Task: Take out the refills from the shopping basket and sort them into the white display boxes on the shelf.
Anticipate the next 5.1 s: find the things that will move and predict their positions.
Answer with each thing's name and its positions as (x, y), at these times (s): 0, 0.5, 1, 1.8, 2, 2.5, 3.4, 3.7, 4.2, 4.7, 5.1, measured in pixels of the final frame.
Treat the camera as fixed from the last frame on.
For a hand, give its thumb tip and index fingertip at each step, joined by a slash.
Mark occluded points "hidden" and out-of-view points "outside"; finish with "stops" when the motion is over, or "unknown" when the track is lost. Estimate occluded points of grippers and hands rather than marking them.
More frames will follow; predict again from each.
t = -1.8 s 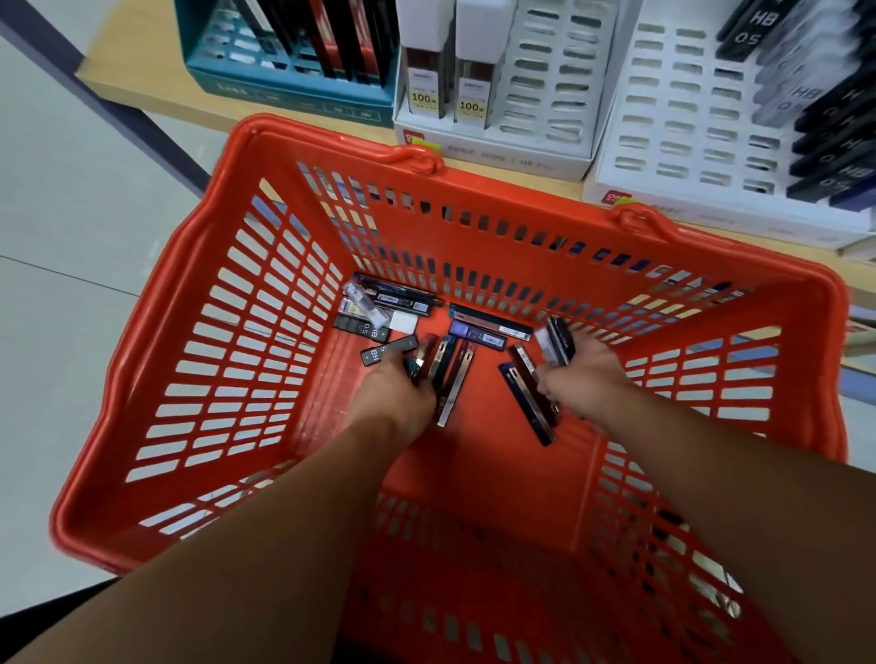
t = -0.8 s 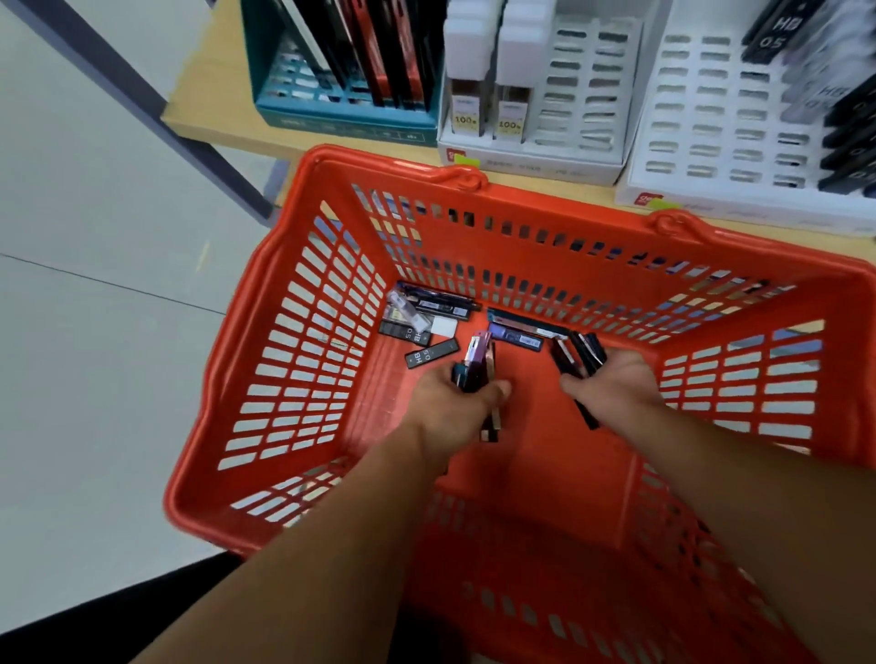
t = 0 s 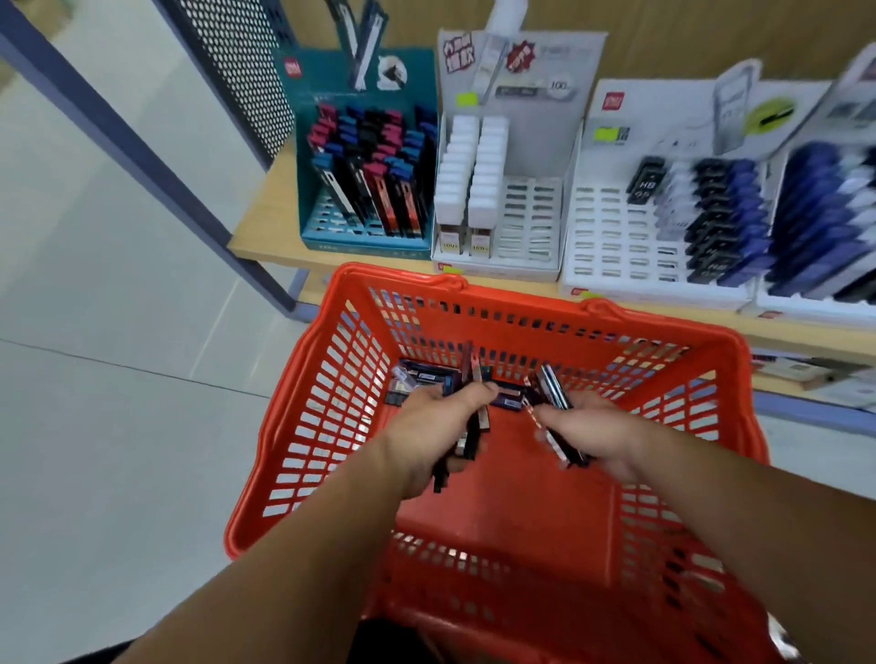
bunch of dark refill cases with a clear HB case: (556, 411) (671, 154) (665, 12) outside outside (276, 66) (293, 117) (288, 116) (282, 113) (313, 52) (337, 78)
bunch of pink and blue refill cases: (465, 408) (388, 188) (382, 91) (286, 81) (218, 153) (232, 188) (243, 192) (241, 188) (249, 194) (260, 163) (268, 174)
pink-capped refill case: hidden (524, 78) (483, 103) (380, 65) (288, 37) (279, 143) (299, 168) (306, 170) (299, 170) hidden hidden
left hand: (498, 387)/(483, 409) (534, 154)/(460, 199) (505, 119)/(449, 150) (337, 78)/(327, 119) (263, 156)/(252, 191) (250, 186)/(253, 196) (258, 191)/(256, 189) (256, 186)/(252, 186) (262, 191)/(267, 192) (270, 157)/(290, 168) (280, 161)/(301, 170)
right hand: (535, 413)/(533, 421) (560, 126)/(595, 159) (521, 15)/(552, 62) outside/(434, 18) outside (279, 101)/(291, 91) (289, 148)/(301, 142) (303, 137)/(312, 133) (292, 142)/(308, 137) (288, 107)/(316, 111) (308, 128)/(325, 133)

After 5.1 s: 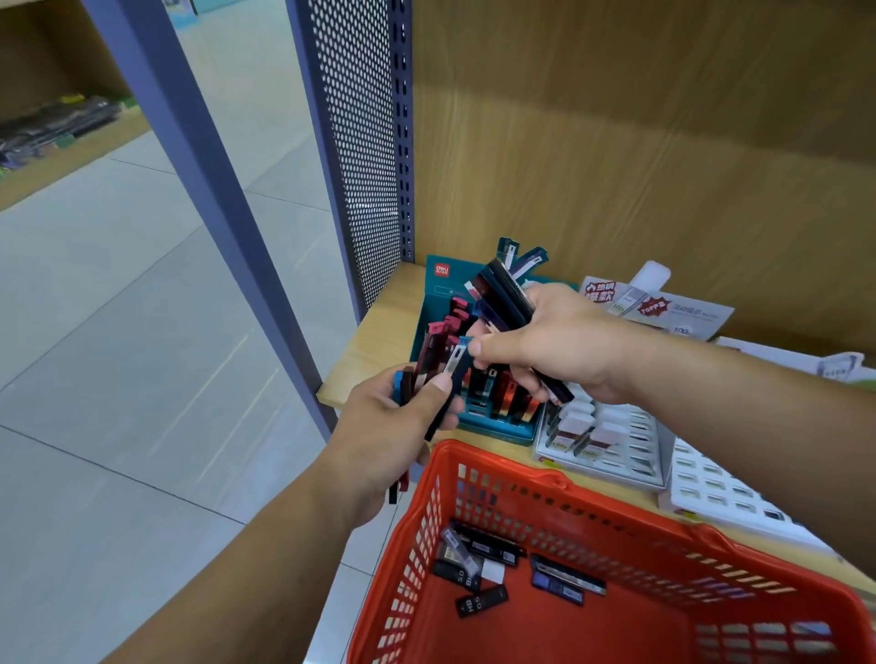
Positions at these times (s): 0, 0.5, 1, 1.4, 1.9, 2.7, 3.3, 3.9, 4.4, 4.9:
bunch of dark refill cases with a clear HB case: (512, 312) (522, 315) (481, 336) (470, 345) (464, 345) (449, 294) (449, 315) (433, 324) (475, 294) (493, 327)
bunch of pink and blue refill cases: (424, 376) (430, 395) (397, 385) (393, 399) (400, 402) (385, 423) (378, 419) (379, 415) (376, 394) hidden
blue-capped refill case: (449, 381) (466, 392) (465, 387) (461, 390) (465, 392) (458, 384) stops
pink-capped refill case: hidden hidden (420, 367) (415, 389) (423, 396) (438, 351) (442, 358) (434, 367) (444, 365) (444, 365)
pink-capped refill case: hidden hidden hidden hidden hidden hidden (387, 400) (388, 396) (403, 368) (440, 370)
left hand: (443, 371)/(453, 375) (460, 369)/(469, 397) (405, 364)/(417, 400) (411, 388)/(414, 386) (425, 391)/(423, 386) (414, 400)/(413, 394) (392, 366)/(407, 371) (388, 377)/(403, 376) (409, 366)/(414, 379) (426, 366)/(425, 379)
right hand: (477, 348)/(486, 349) (473, 337)/(493, 344) (460, 354)/(467, 344) (455, 363)/(462, 354) (463, 370)/(478, 368) (438, 318)/(462, 323) (442, 337)/(463, 340) (431, 342)/(450, 346) (445, 331)/(474, 339) (456, 374)/(465, 364)

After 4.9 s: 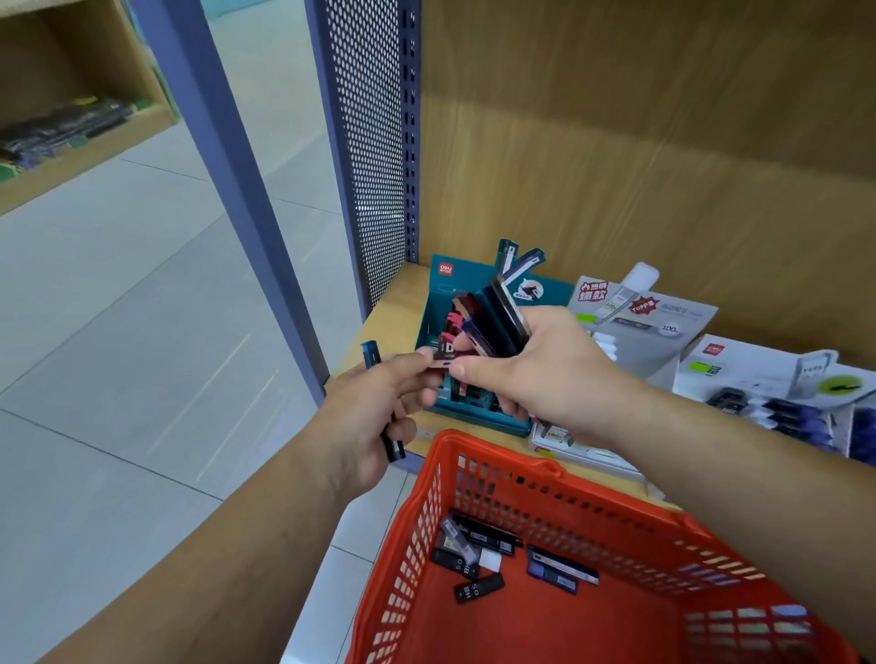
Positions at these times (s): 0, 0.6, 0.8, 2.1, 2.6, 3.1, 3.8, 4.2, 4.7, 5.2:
bunch of dark refill cases with a clear HB case: (493, 320) (476, 269) (456, 301) (454, 290) (466, 281) (482, 226) (481, 226) (467, 246) (446, 277) (454, 287)
pink-capped refill case: (443, 361) (434, 343) (447, 358) (442, 360) (456, 363) stops
blue-capped refill case: (383, 401) (392, 418) (405, 420) (411, 409) (431, 364) (434, 289) (440, 286) (434, 307) (446, 325) (449, 330)
left hand: (430, 357)/(429, 370) (399, 367)/(415, 381) (398, 372)/(421, 390) (418, 365)/(431, 381) (430, 351)/(447, 376) (430, 304)/(427, 313) (423, 352)/(413, 352) (416, 376)/(426, 373) (430, 370)/(435, 357) (435, 351)/(437, 352)
right hand: (459, 363)/(466, 354) (457, 299)/(481, 313) (443, 323)/(470, 333) (441, 327)/(466, 326) (441, 319)/(460, 321) (448, 250)/(454, 263) (452, 249)/(474, 260) (445, 268)/(470, 278) (442, 298)/(467, 300) (453, 310)/(471, 306)

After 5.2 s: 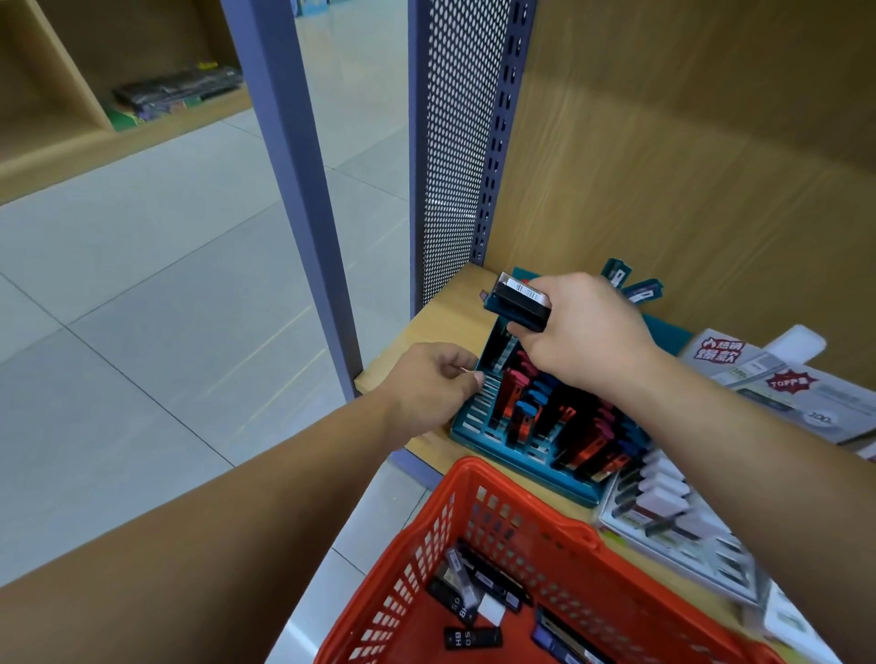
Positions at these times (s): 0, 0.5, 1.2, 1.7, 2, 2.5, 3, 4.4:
bunch of dark refill cases with a clear HB case: (520, 303) (520, 302) (586, 307) (600, 303) (561, 290) (573, 282) (542, 333) (572, 316)
navy-capped refill case: hidden hidden (551, 306) (520, 319) (490, 294) (493, 300) (475, 325) (502, 349)
left hand: (483, 371)/(485, 372) (482, 374)/(489, 364) (551, 310)/(559, 307) (501, 256)/(471, 281) (490, 250)/(484, 260) (481, 306)/(473, 303) (468, 320)/(478, 301) (487, 329)/(501, 325)
right hand: (514, 328)/(537, 329) (510, 322)/(535, 323) (528, 362)/(540, 355) (552, 314)/(557, 323) (513, 321)/(524, 326) (536, 316)/(559, 325) (507, 407)/(533, 364) (532, 344)/(557, 348)

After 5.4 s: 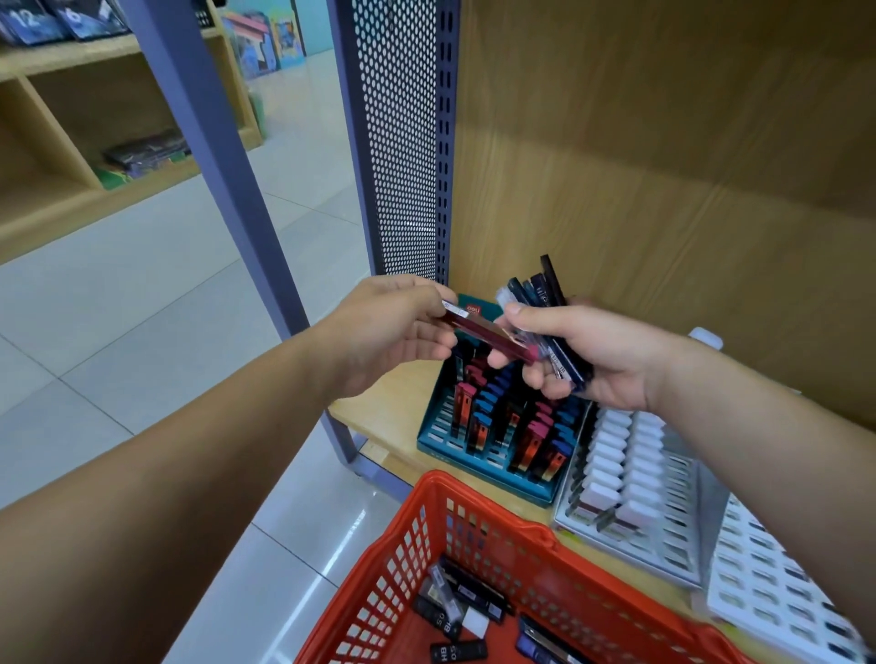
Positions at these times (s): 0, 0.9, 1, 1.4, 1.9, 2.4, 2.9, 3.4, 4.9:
bunch of dark refill cases with a clear HB case: (550, 322) (516, 308) (522, 325) (530, 340) (535, 348) (536, 350) (543, 355) (556, 413) (526, 400)
pink-capped refill case: (490, 333) (423, 416) (422, 411) (434, 397) (455, 424) (456, 432) (457, 425) stops
left hand: (437, 314)/(455, 310) (462, 425)/(453, 380) (457, 404)/(437, 390) (454, 394)/(457, 377) (451, 422)/(468, 411) (449, 429)/(465, 419) (427, 406)/(444, 400) (519, 371)/(513, 356) (479, 385)/(464, 342)
right hand: (500, 313)/(489, 337) (466, 326)/(486, 334) (482, 325)/(484, 352) (502, 339)/(494, 358) (506, 347)/(500, 362) (507, 349)/(501, 364) (507, 372)/(512, 376) (506, 442)/(512, 448) (504, 386)/(503, 416)

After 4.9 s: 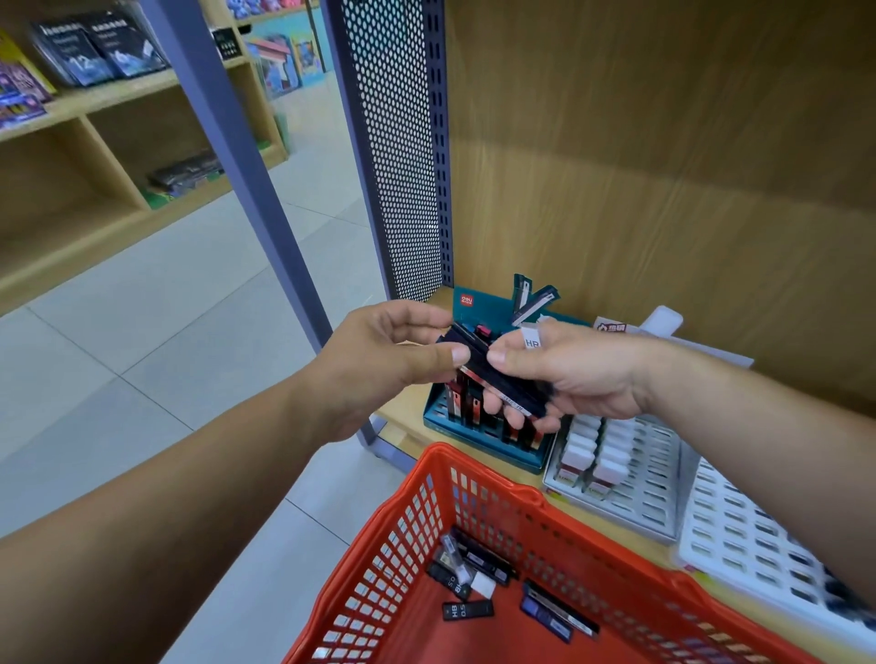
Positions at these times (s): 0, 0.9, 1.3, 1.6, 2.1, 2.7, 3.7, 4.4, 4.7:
bunch of dark refill cases with a clear HB case: (501, 370) (508, 318) (485, 312) (468, 316) (481, 314) (482, 315) (483, 316) (500, 325) (505, 306)
blue-capped refill case: hidden (437, 344) (417, 348) (426, 353) (437, 349) (447, 356) (444, 362) hidden hidden
dark navy refill case: hidden hidden hidden hidden hidden hidden hidden (465, 337) (435, 336)
left hand: (459, 357)/(449, 324) (409, 325)/(384, 329) (419, 317)/(414, 313) (442, 327)/(420, 332) (432, 342)/(431, 339) (439, 340)/(454, 333) (433, 358)/(438, 343) (432, 316)/(435, 321) (419, 330)/(420, 334)
right hand: (483, 359)/(483, 384) (506, 331)/(514, 330) (469, 329)/(486, 335) (458, 324)/(465, 324) (471, 323)/(465, 322) (473, 324)/(467, 326) (473, 326)/(471, 320) (482, 311)/(469, 332) (475, 337)/(476, 335)

